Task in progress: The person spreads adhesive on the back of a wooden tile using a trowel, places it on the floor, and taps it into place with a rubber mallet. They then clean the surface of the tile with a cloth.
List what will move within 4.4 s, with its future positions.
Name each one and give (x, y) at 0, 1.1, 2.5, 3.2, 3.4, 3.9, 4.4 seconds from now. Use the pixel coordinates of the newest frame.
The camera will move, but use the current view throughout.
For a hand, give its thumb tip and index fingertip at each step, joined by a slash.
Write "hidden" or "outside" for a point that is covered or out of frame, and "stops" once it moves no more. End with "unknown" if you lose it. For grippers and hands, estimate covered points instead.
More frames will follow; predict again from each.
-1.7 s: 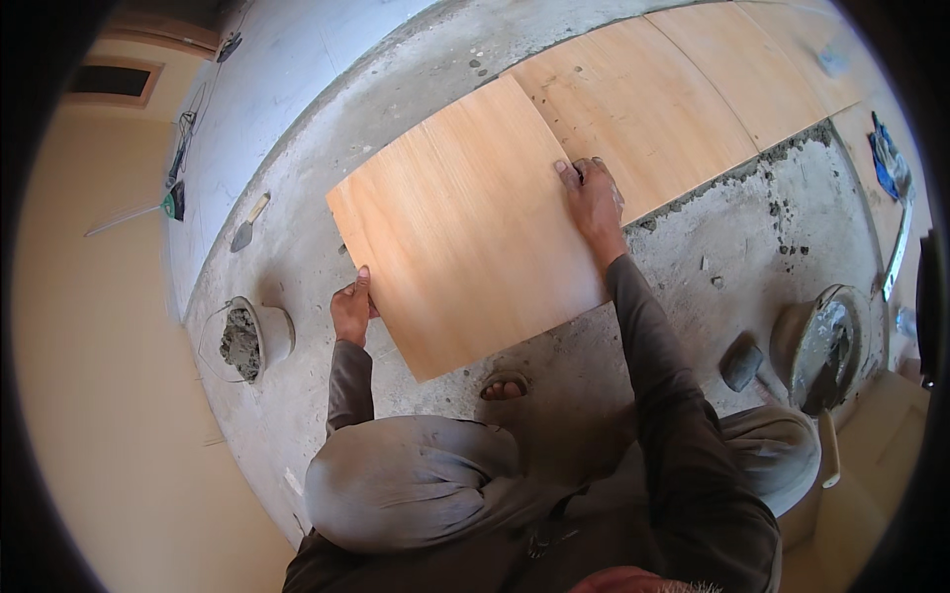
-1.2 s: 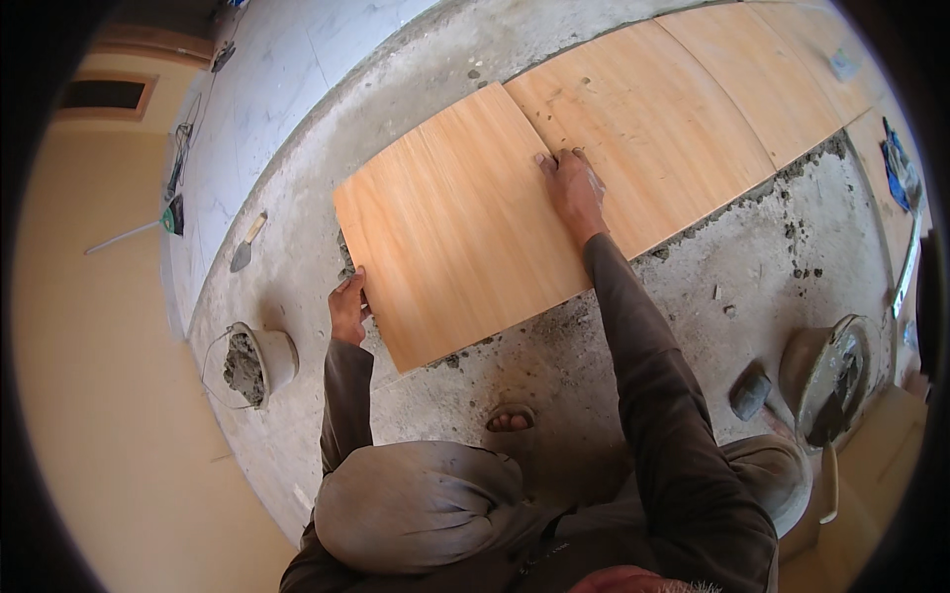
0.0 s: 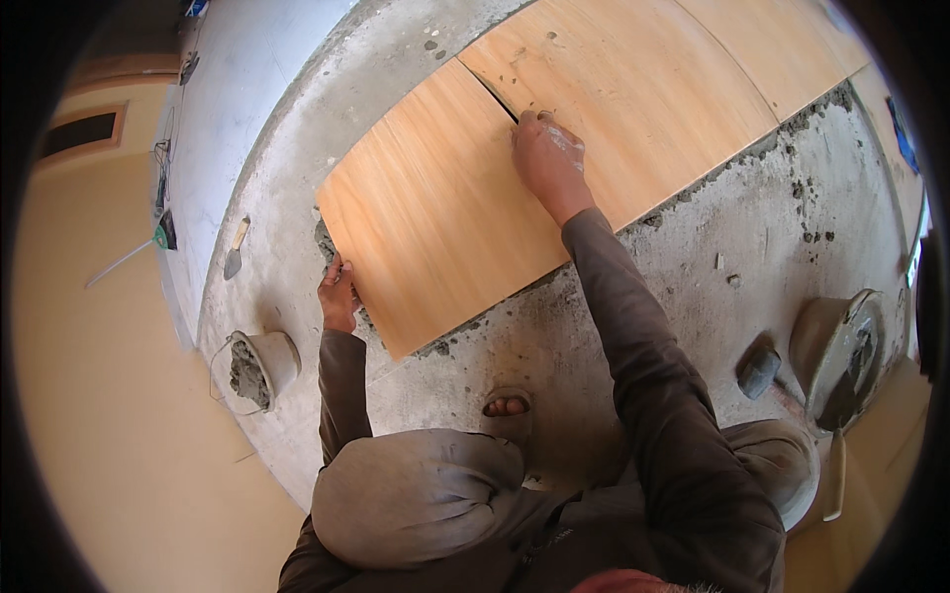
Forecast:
wood-grain floor tile: (442, 208) (451, 208) (463, 205) stops
rubber mallet with wooden handle: (775, 385) (775, 385) (775, 385) (663, 310) (570, 271) (579, 284) (405, 191)
left hand: (347, 258)/(342, 249) (353, 261)/(348, 251) (464, 238)/(431, 187) (453, 267)/(415, 206) (456, 269)/(417, 209) (463, 259)/(426, 200) (434, 244)/(389, 200)
right hand: (515, 124)/(529, 129) (510, 208)/(505, 185) (775, 405)/(786, 392) (651, 328)/(654, 303) (592, 296)/(612, 284) (607, 312)/(605, 279) (502, 228)/(516, 183)

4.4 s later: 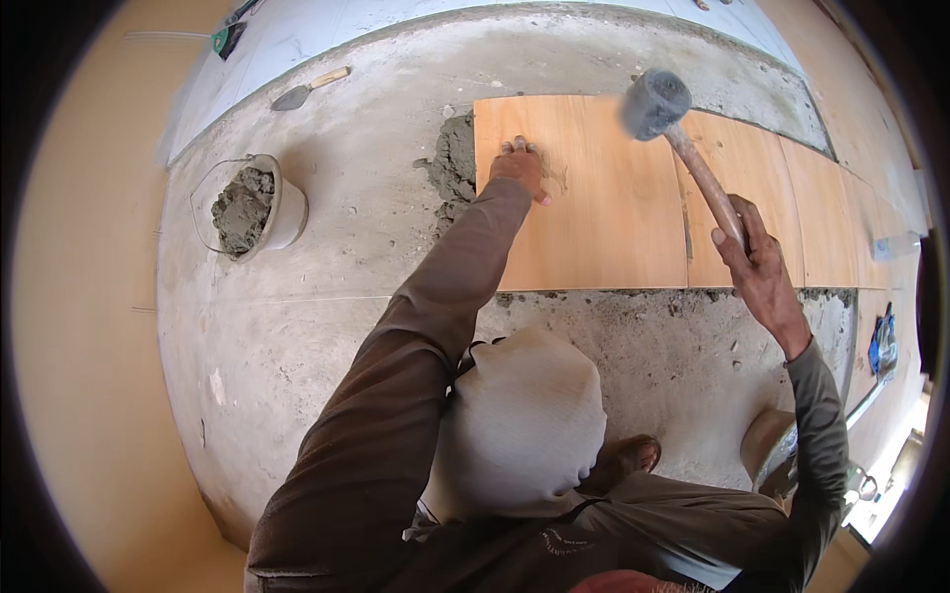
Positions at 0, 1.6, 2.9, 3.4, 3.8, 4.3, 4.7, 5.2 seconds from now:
rubber mallet with wooden handle: (692, 160) (631, 107) (702, 146) (706, 285) (717, 284) (709, 290) (689, 309) (594, 275)
left hand: (544, 204)/(528, 144) (549, 200)/(531, 149) (538, 194)/(524, 140) (587, 256)/(585, 180) (584, 254)/(583, 184) (590, 255)/(587, 187) (533, 238)/(552, 178) (526, 240)/(540, 182)
right hand: (719, 229)/(725, 212) (627, 140)/(641, 155) (709, 190)/(722, 188) (697, 323)/(706, 319) (702, 328)/(713, 324) (691, 326)/(702, 320) (677, 338)/(691, 328) (613, 322)/(628, 310)

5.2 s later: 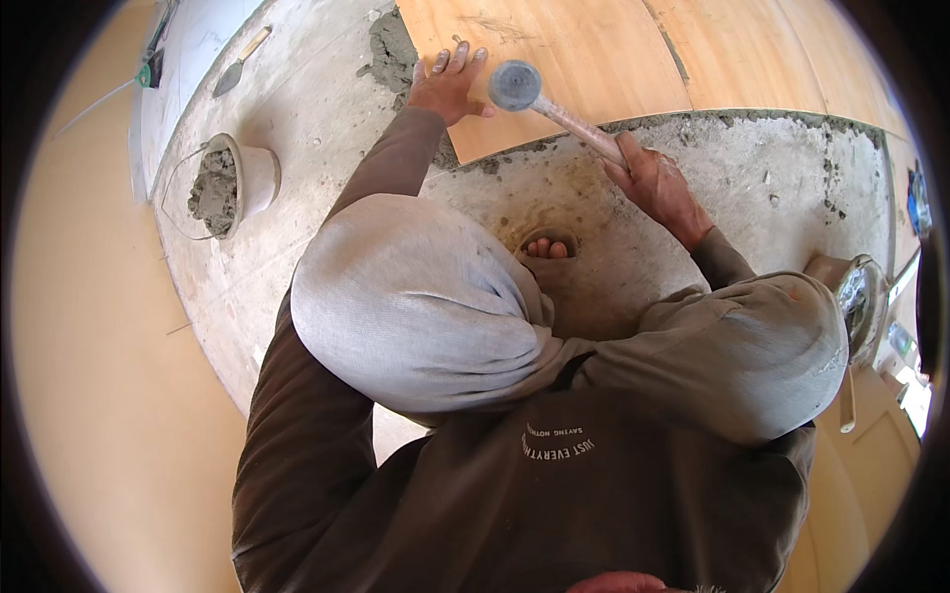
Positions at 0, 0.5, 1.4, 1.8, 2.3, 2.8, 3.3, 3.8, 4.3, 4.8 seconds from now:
rubber mallet with wooden handle: (564, 119) (570, 134) (702, 101) (674, 106) outside outside outside outside outside outside
left hand: (491, 113)/(483, 52) (484, 110)/(479, 56) (481, 120)/(476, 58) (484, 115)/(478, 55) (495, 69)/(474, 11) (489, 78)/(467, 21) (490, 76)/(470, 19) (498, 76)/(475, 20) stops
right hand: (608, 167)/(621, 150) (602, 174)/(618, 162) (695, 156)/(708, 167) (681, 159)/(697, 170) (684, 27)/(697, 18) outside/(652, 4) outside outside outside (523, 1)/outside

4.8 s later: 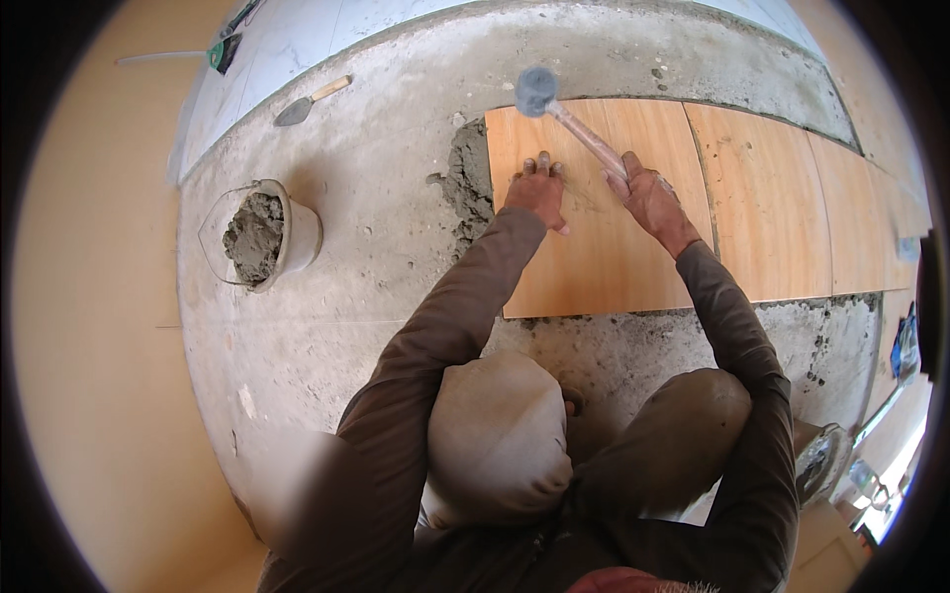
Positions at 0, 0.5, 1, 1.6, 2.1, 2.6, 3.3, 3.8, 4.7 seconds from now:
rubber mallet with wooden handle: (579, 129) (609, 99) (671, 136) (704, 190) (722, 275) (737, 299) (703, 315) (638, 316) (603, 323)
left hand: (560, 231)/(554, 166) (553, 234)/(547, 168) (553, 228)/(547, 162) (553, 216)/(551, 155) (595, 274)/(594, 209) (600, 268)/(600, 207) (606, 267)/(604, 209) (525, 244)/(544, 190) (527, 238)/(548, 200)
right hand: (607, 170)/(627, 171) (629, 159)/(647, 165) (678, 185)/(691, 195) (708, 241)/(719, 242) (719, 330)/(726, 330) (720, 349)/(732, 354) (697, 362)/(711, 364) (655, 367)/(671, 363) (623, 359)/(640, 352)

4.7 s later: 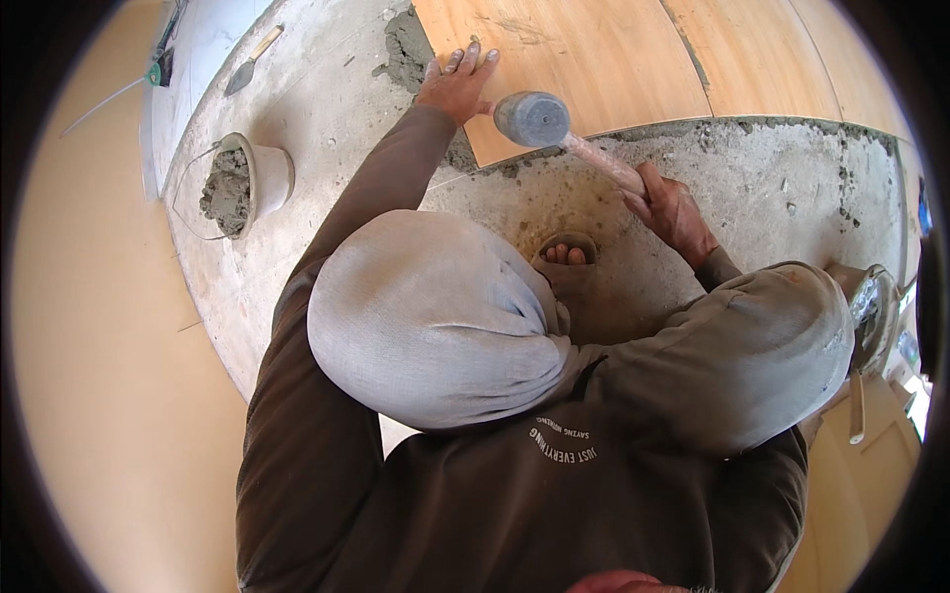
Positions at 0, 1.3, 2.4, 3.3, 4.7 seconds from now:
rubber mallet with wooden handle: (588, 153) outside outside outside outside
left hand: (487, 97)/(496, 54) (499, 67)/(471, 15) (517, 58)/(485, 11) (520, 62)/(481, 23) (519, 60)/(482, 20)
right hand: (622, 188)/(640, 178) (738, 51)/(752, 72) outside/(592, 0) outside outside

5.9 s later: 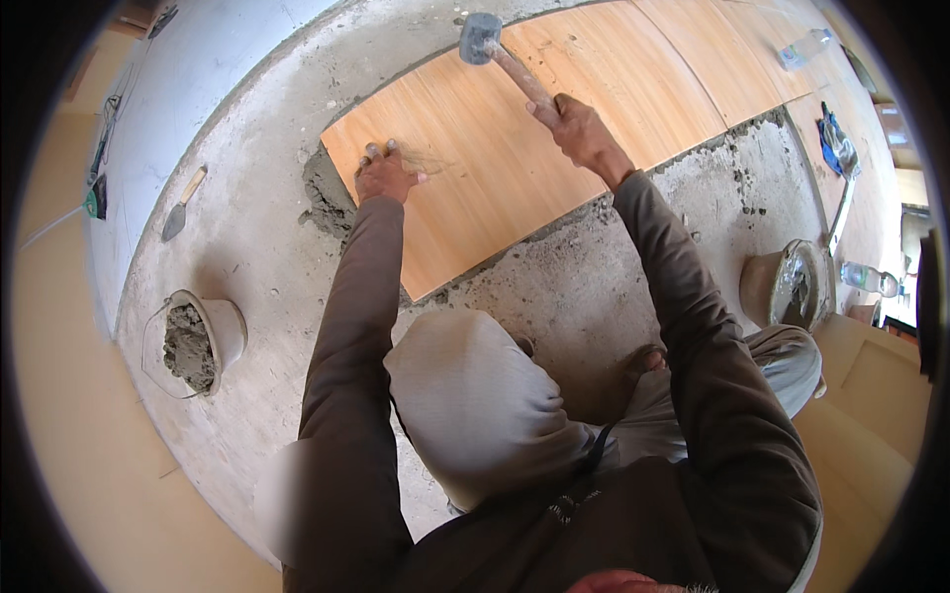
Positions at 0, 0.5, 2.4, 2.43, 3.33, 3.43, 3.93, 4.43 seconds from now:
rubber mallet with wooden handle: (512, 68) (550, 188) (490, 260) (475, 266) (655, 246) stops
left hand: (421, 176)/(390, 141) (485, 233)/(454, 171) (411, 244)/(400, 190) (409, 246)/(398, 192) (407, 346)/(399, 327) (390, 346)/(382, 330) (383, 378)/(365, 350) (356, 395)/(332, 382)
right hand: (533, 105)/(557, 119) (575, 266)/(595, 265) (548, 312)/(565, 318) (539, 312)/(557, 316) (787, 281)/(785, 277) (838, 297)/(840, 291) (799, 358)/(799, 354) (743, 378)/(748, 379)

